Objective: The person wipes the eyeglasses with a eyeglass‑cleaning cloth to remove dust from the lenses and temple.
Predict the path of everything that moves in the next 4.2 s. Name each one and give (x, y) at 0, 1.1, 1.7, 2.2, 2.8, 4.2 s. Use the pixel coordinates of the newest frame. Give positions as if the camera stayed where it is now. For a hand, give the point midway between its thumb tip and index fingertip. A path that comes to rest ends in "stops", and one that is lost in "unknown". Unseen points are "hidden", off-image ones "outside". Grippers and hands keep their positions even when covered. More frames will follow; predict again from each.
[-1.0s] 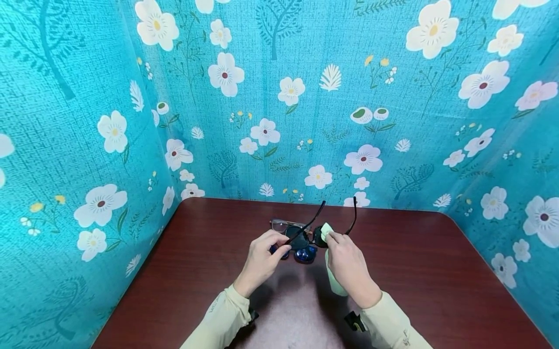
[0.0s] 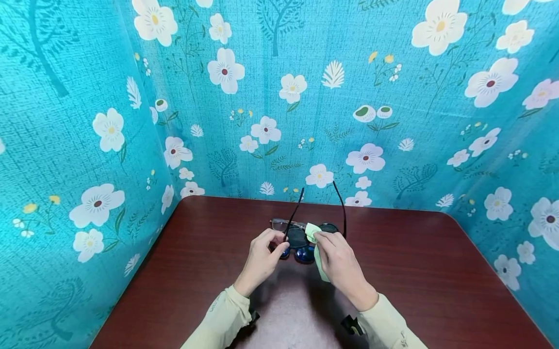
light green cleaning cloth: (318, 252) (303, 244) (303, 244) (299, 242) (302, 243) (315, 267)
left hand: (292, 241) (298, 245) (297, 244) (298, 245) (294, 243) (300, 250)
right hand: (320, 240) (307, 253) (309, 252) (305, 252) (308, 251) (311, 242)

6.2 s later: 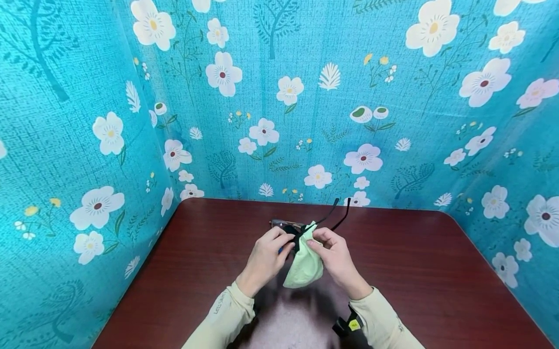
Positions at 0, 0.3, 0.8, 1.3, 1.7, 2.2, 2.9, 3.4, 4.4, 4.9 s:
black sunglasses: (300, 232) (298, 229) (297, 231) (293, 229) (290, 228) (291, 228) (288, 226) (285, 227) (279, 234) (253, 228)
light green cleaning cloth: (304, 262) (304, 261) (308, 261) (311, 259) (317, 256) (310, 261) (318, 257) (323, 258) (345, 253) (368, 254)
left hand: (299, 242) (298, 239) (300, 240) (300, 241) (296, 241) (298, 239) (293, 241) (289, 243) (268, 228) (234, 218)
right hand: (312, 240) (314, 239) (322, 240) (330, 238) (335, 234) (322, 236) (332, 232) (336, 233) (364, 227) (383, 227)

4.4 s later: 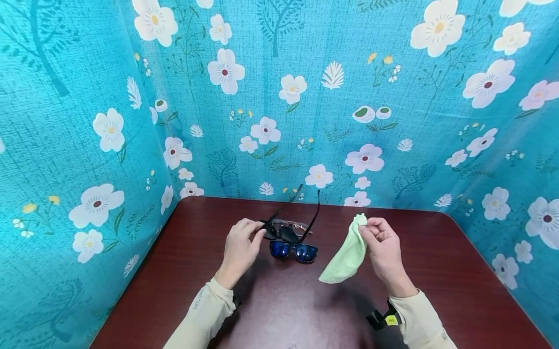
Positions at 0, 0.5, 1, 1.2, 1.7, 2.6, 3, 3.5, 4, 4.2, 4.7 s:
black sunglasses: (280, 234) (255, 227) (233, 228) (226, 230) (214, 231) (210, 228) stops
light green cleaning cloth: (348, 254) (370, 255) (382, 257) (380, 257) (378, 254) (378, 254) (379, 255) (371, 258) (366, 257) stops
left hand: (269, 228) (235, 217) (212, 220) (206, 224) (194, 227) (186, 222) (216, 215) (265, 241) (274, 245) (275, 247) (278, 249)
right hand: (367, 228) (386, 227) (392, 229) (393, 229) (393, 228) (385, 236) (387, 239) (378, 237) (373, 236) (371, 235) (368, 235)

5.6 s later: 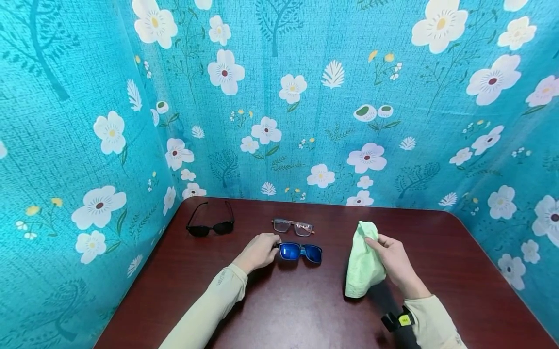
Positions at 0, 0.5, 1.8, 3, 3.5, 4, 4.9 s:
blue-lens sunglasses: (301, 251) (305, 242) (312, 238) (313, 236) (310, 234) (309, 234) (304, 232)
light green cleaning cloth: (363, 261) (361, 260) (338, 243) (326, 239) (338, 246) (324, 247) (336, 248)
left hand: (283, 249) (284, 244) (289, 237) (289, 235) (285, 232) (285, 231) (280, 231)
right hand: (368, 240) (367, 243) (346, 240) (333, 243) (343, 241) (330, 247) (340, 242)

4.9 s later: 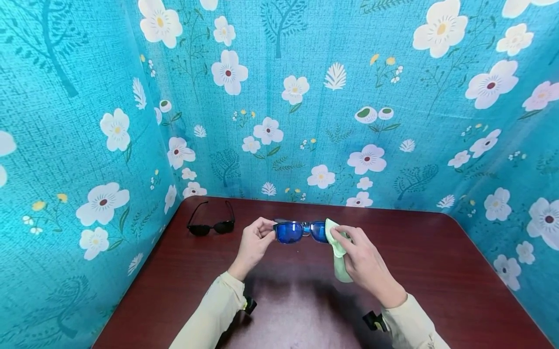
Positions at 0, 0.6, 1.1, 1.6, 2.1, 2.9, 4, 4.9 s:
light green cleaning cloth: (337, 247) (327, 243) (320, 242) (317, 242) (311, 247) (305, 251) (313, 251) (312, 253)
left hand: (282, 230) (288, 231) (290, 231) (291, 232) (291, 231) (292, 232) stops
right hand: (341, 241) (332, 241) (326, 241) (322, 242) (317, 247) (309, 251) (318, 240) (309, 244)

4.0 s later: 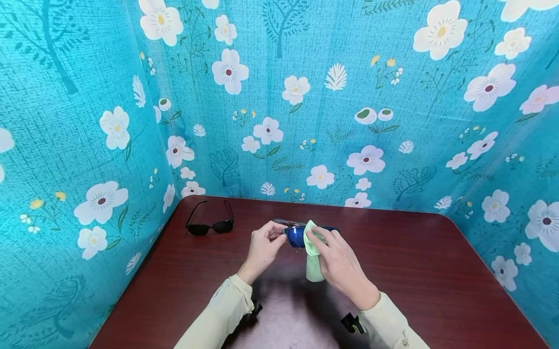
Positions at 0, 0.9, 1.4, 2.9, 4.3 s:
light green cleaning cloth: (313, 251) (312, 253) (310, 251) (316, 258) (331, 259)
right hand: (318, 241) (309, 244) (306, 246) (317, 249) (339, 232)

